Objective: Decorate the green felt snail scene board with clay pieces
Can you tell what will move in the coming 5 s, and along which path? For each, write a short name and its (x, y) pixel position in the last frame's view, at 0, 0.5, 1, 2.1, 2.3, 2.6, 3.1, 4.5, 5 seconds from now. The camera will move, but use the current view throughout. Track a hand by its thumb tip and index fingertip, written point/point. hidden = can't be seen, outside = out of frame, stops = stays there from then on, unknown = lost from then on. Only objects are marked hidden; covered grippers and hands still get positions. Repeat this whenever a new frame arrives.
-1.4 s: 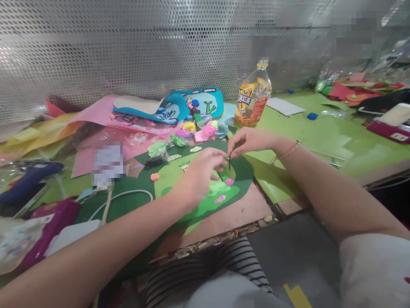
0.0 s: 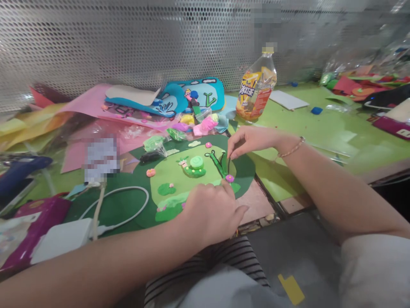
left hand: (244, 206)/(225, 182) (241, 194)/(228, 173) (243, 192)/(231, 173) (245, 194)/(231, 173) (248, 198)/(230, 176) (247, 197)/(229, 177) (246, 196)/(230, 175) (249, 198)/(228, 183) (249, 199)/(228, 184)
right hand: (232, 159)/(229, 160) (232, 159)/(230, 160) (232, 159)/(230, 161) (235, 155)/(230, 156) (234, 154)/(230, 157) (231, 155)/(231, 158) (233, 150)/(230, 155) unknown

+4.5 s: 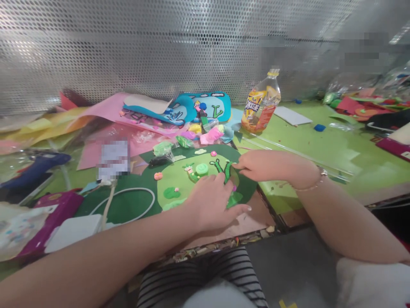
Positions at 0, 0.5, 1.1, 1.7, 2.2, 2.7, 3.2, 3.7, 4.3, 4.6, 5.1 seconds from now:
black clay in clear plastic bag: (160, 160) (160, 160) (160, 160) (160, 160) (160, 160) (160, 160) (160, 160) (158, 162) (220, 147) (222, 160) (219, 156)
left hand: (251, 207)/(231, 191) (251, 208)/(231, 192) (250, 207)/(229, 190) (248, 205)/(227, 187) (248, 204)/(227, 184) (248, 205)/(232, 188) (247, 204)/(231, 187) (249, 202)/(232, 182) (209, 155)/(217, 163) (217, 157)/(218, 158) (217, 163)/(217, 156)

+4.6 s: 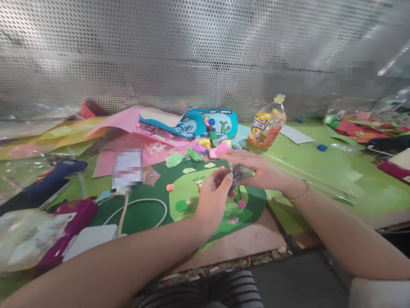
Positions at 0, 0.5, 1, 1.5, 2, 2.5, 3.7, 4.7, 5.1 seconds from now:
black clay in clear plastic bag: (235, 175) (232, 171) (235, 176) (235, 179) (234, 178) (230, 178) (227, 177) (218, 144) (208, 156)
left hand: (231, 173)/(231, 173) (231, 178)/(230, 171) (229, 178)/(232, 177) (237, 180)/(235, 181) (231, 176)/(231, 179) (238, 178)/(233, 180) (234, 176)/(234, 176) (227, 168)/(224, 173) (239, 177)/(236, 184)
right hand: (234, 181)/(220, 160) (241, 164)/(238, 165) (243, 177)/(236, 175) (244, 181)/(242, 180) (243, 175)/(238, 174) (236, 177)/(236, 179) (240, 182)/(229, 187) (236, 150)/(233, 156) (234, 159)/(231, 156)

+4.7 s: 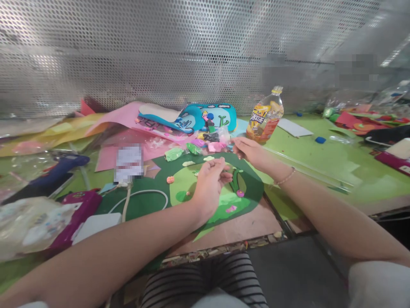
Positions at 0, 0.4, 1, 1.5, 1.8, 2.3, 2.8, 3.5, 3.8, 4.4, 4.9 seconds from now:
black clay in clear plastic bag: (215, 137) (205, 148) stops
left hand: (224, 159)/(221, 164) (235, 167)/(233, 174) (268, 225)/(263, 228) (270, 264)/(272, 244) (271, 259)/(276, 229) (272, 248)/(263, 204) (273, 247)/(265, 204) (273, 246)/(266, 206) (273, 247)/(266, 207) (273, 245)/(267, 205) (259, 220)/(251, 190)
right hand: (233, 143)/(230, 148) (231, 151)/(228, 148) (231, 151)/(224, 146) (229, 157)/(224, 152) (229, 157)/(229, 153) (228, 164)/(226, 158) (229, 166)/(225, 160) (227, 160)/(224, 158) (227, 164)/(223, 154) (226, 164)/(226, 160) (228, 168)/(222, 162)

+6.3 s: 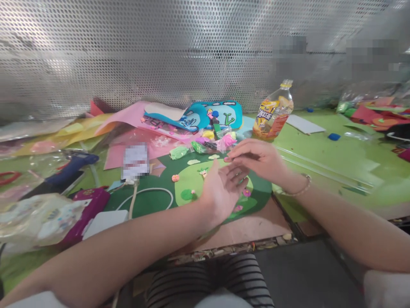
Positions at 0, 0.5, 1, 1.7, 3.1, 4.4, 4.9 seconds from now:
left hand: (216, 158)/(242, 162) (242, 164)/(240, 146) (231, 152)/(238, 145) (197, 143)/(235, 144) (204, 147)/(235, 148) (204, 148)/(230, 143) (202, 148)/(230, 145)
right hand: (233, 160)/(227, 160) (227, 193)/(210, 176) (227, 208)/(207, 168) (232, 191)/(214, 155) (232, 197)/(207, 164) (230, 190)/(207, 162) (230, 191)/(208, 162)

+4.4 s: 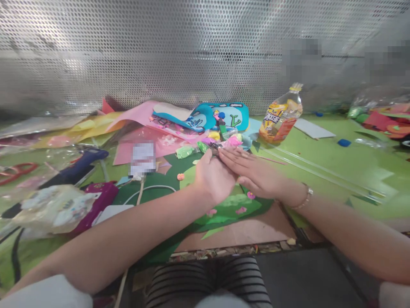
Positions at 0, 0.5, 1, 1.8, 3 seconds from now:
left hand: (211, 148)/(236, 144) (208, 148)/(237, 146) (210, 145)/(241, 145) (203, 145)/(232, 141) (221, 179)/(235, 158)
right hand: (235, 191)/(214, 162) (235, 192)/(214, 162) (238, 191)/(216, 159) (245, 195)/(214, 168) (219, 201)/(211, 153)

